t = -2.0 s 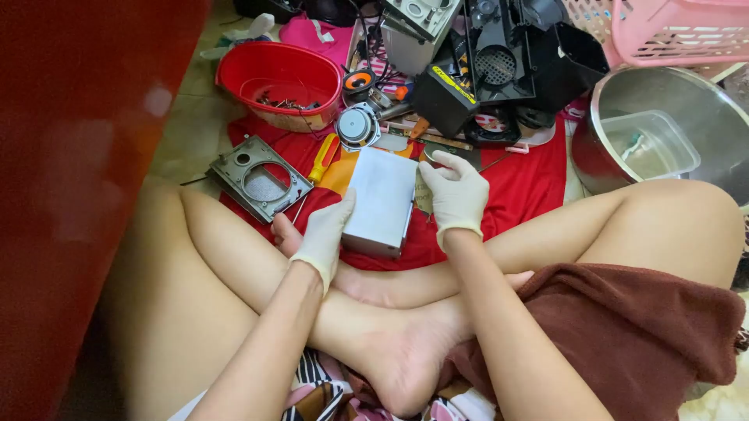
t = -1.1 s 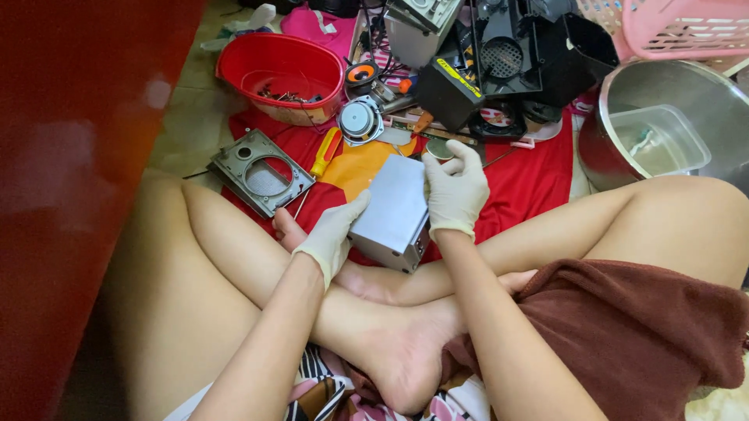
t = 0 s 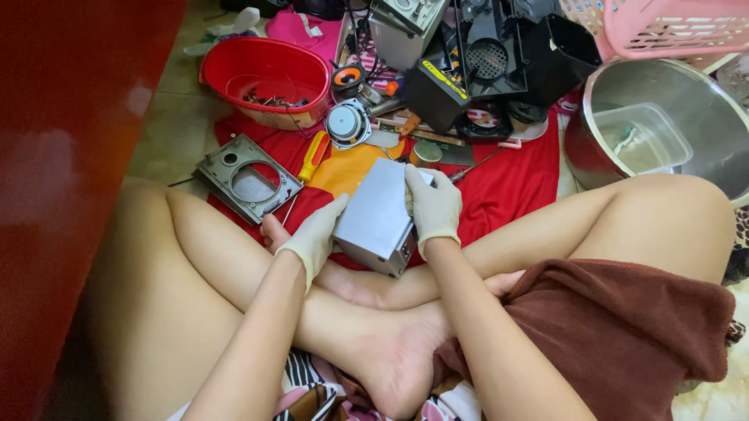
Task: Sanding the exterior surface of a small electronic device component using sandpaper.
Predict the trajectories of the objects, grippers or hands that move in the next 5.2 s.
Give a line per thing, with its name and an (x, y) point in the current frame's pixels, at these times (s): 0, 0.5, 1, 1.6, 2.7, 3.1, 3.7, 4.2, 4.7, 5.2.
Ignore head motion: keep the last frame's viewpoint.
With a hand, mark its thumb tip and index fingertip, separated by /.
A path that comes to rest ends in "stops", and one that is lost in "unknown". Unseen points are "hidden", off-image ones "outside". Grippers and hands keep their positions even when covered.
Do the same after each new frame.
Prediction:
olive-brown piece of sandpaper: (410, 202) (412, 201) (412, 201) (408, 183) (407, 185) (402, 185) (387, 199) stops
left hand: (347, 193)/(347, 210) (262, 225)/(321, 211) (301, 209)/(344, 201) (400, 193)/(391, 164) (387, 190)/(390, 161) (384, 189)/(386, 161) (382, 192)/(376, 166) (379, 191)/(375, 163) (373, 188)/(372, 161) (374, 188)/(373, 162)
right hand: (402, 167)/(413, 172) (405, 167)/(416, 174) (403, 167)/(415, 173) (423, 160)/(415, 168) (409, 154)/(408, 172) (407, 153)/(404, 170) (369, 166)/(392, 166) (379, 164)/(393, 167) (387, 160)/(393, 166) (391, 158)/(392, 165)

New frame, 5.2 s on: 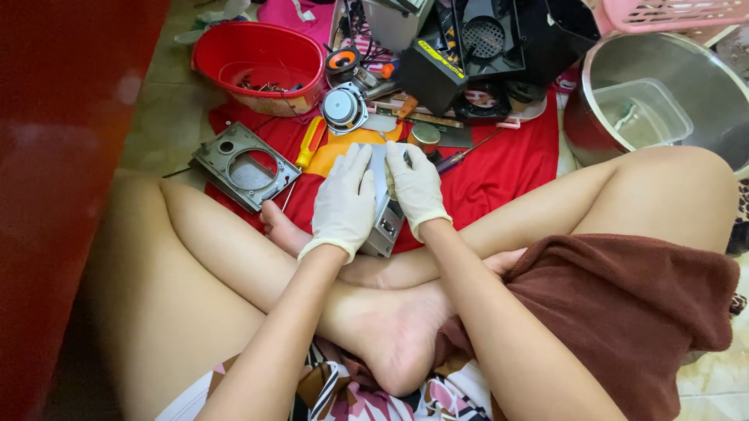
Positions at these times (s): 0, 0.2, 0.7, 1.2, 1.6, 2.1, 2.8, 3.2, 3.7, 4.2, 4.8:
olive-brown piece of sandpaper: (390, 182) (394, 183) (397, 185) (395, 185) (401, 179) (398, 180) (389, 190) (395, 188) (395, 193) (393, 200) (390, 190)
left hand: (372, 175)/(370, 148) (370, 175)/(370, 149) (365, 175)/(365, 148) (364, 175)/(364, 148) (371, 175)/(370, 148) (369, 174)/(369, 147) (359, 172)/(337, 159) (369, 175)/(344, 161) (366, 166)/(349, 160) (367, 161)/(348, 157) (378, 174)/(374, 152)
right hand: (388, 144)/(390, 151) (390, 142)/(390, 149) (388, 146)/(389, 144) (384, 146)/(387, 142) (394, 138)/(394, 148) (379, 143)/(389, 147) (358, 158)/(377, 144) (370, 157)/(389, 150) (374, 163)/(393, 155) (364, 177)/(391, 149) (381, 154)/(393, 151)

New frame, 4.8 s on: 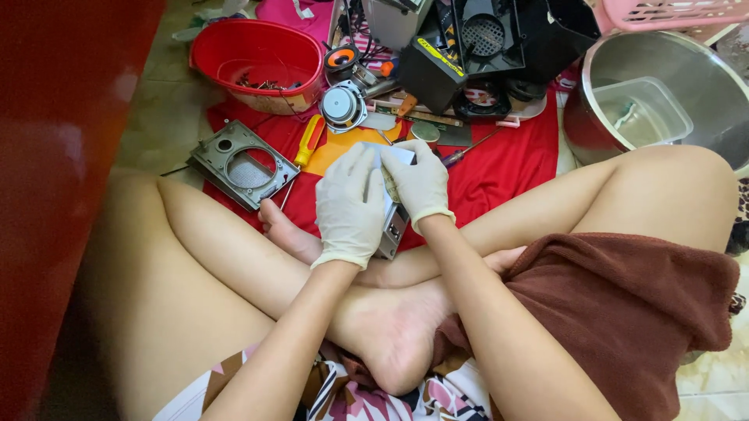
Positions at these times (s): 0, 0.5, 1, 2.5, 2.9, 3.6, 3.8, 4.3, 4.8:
olive-brown piece of sandpaper: (391, 188) (397, 200) (405, 216) (398, 223) (398, 221) (397, 224) (398, 224) (392, 221) (393, 217)
left hand: (378, 173)/(375, 150) (402, 190)/(399, 174) (406, 220)/(401, 197) (409, 227)/(408, 204) (411, 233)/(405, 201) (410, 231)/(407, 205) (409, 230)/(404, 206) (405, 226)/(395, 205) (407, 224)/(398, 204)
right hand: (382, 152)/(394, 150) (384, 153)/(396, 151) (411, 155)/(408, 153) (401, 148)/(402, 151) (402, 148)/(406, 150) (399, 151)/(402, 155) stops

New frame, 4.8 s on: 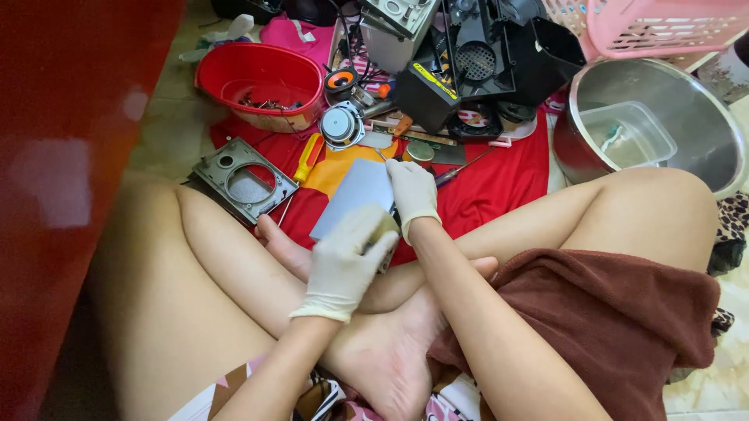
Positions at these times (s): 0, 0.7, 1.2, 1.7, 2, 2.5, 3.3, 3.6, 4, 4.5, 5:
olive-brown piece of sandpaper: (383, 228) (382, 224) (387, 229) (374, 219) (374, 220) (390, 231) (380, 225) (373, 220) (368, 216) (376, 220) (363, 213)
left hand: (396, 235)/(387, 215) (396, 232)/(386, 213) (397, 236)/(389, 215) (393, 231)/(384, 212) (393, 230)/(382, 211) (399, 236)/(391, 217) (394, 231)/(386, 214) (389, 227)/(380, 210) (385, 224)/(377, 210) (387, 224)/(380, 209) (376, 218)/(368, 204)

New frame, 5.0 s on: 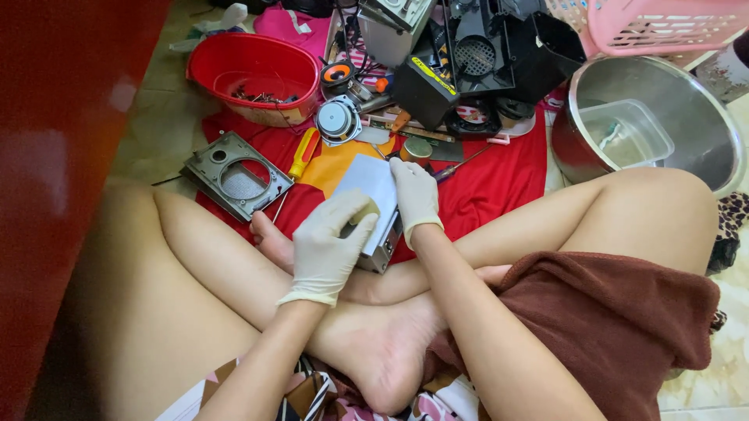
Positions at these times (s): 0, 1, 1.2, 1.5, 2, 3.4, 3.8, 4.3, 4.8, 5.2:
olive-brown piece of sandpaper: (364, 212) (364, 211) (365, 212) (372, 218) (366, 215) (353, 212) (341, 206) (363, 211) stops
left hand: (378, 217)/(370, 203) (378, 216)/(371, 203) (379, 216)/(374, 206) (384, 219)/(379, 208) (378, 218)/(372, 206) (367, 212)/(355, 195) (359, 210)/(337, 184) (374, 215)/(366, 191) stops

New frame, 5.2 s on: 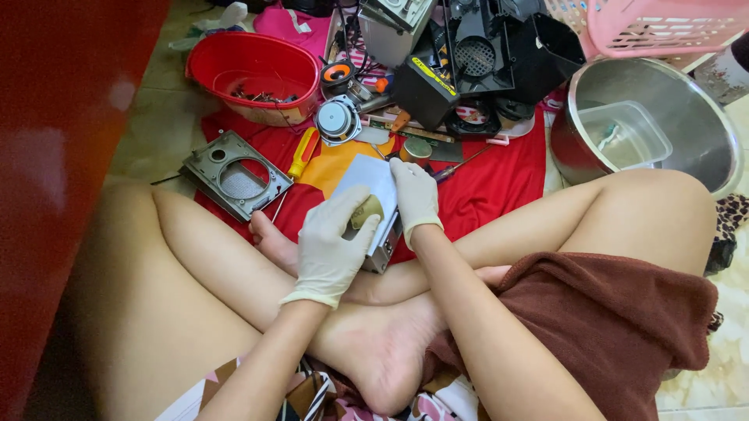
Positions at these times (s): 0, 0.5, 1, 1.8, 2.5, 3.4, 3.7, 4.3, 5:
olive-brown piece of sandpaper: (365, 212) (355, 205) (348, 204) (350, 205) (371, 216) (362, 214) (373, 221) (364, 215) (357, 213)
left hand: (377, 217)/(365, 192) (368, 213)/(356, 189) (362, 210)/(349, 185) (365, 211)/(350, 186) (381, 222)/(371, 198) (375, 218)/(365, 198) (386, 223)/(377, 204) (379, 218)/(367, 201) (370, 215)/(359, 198)

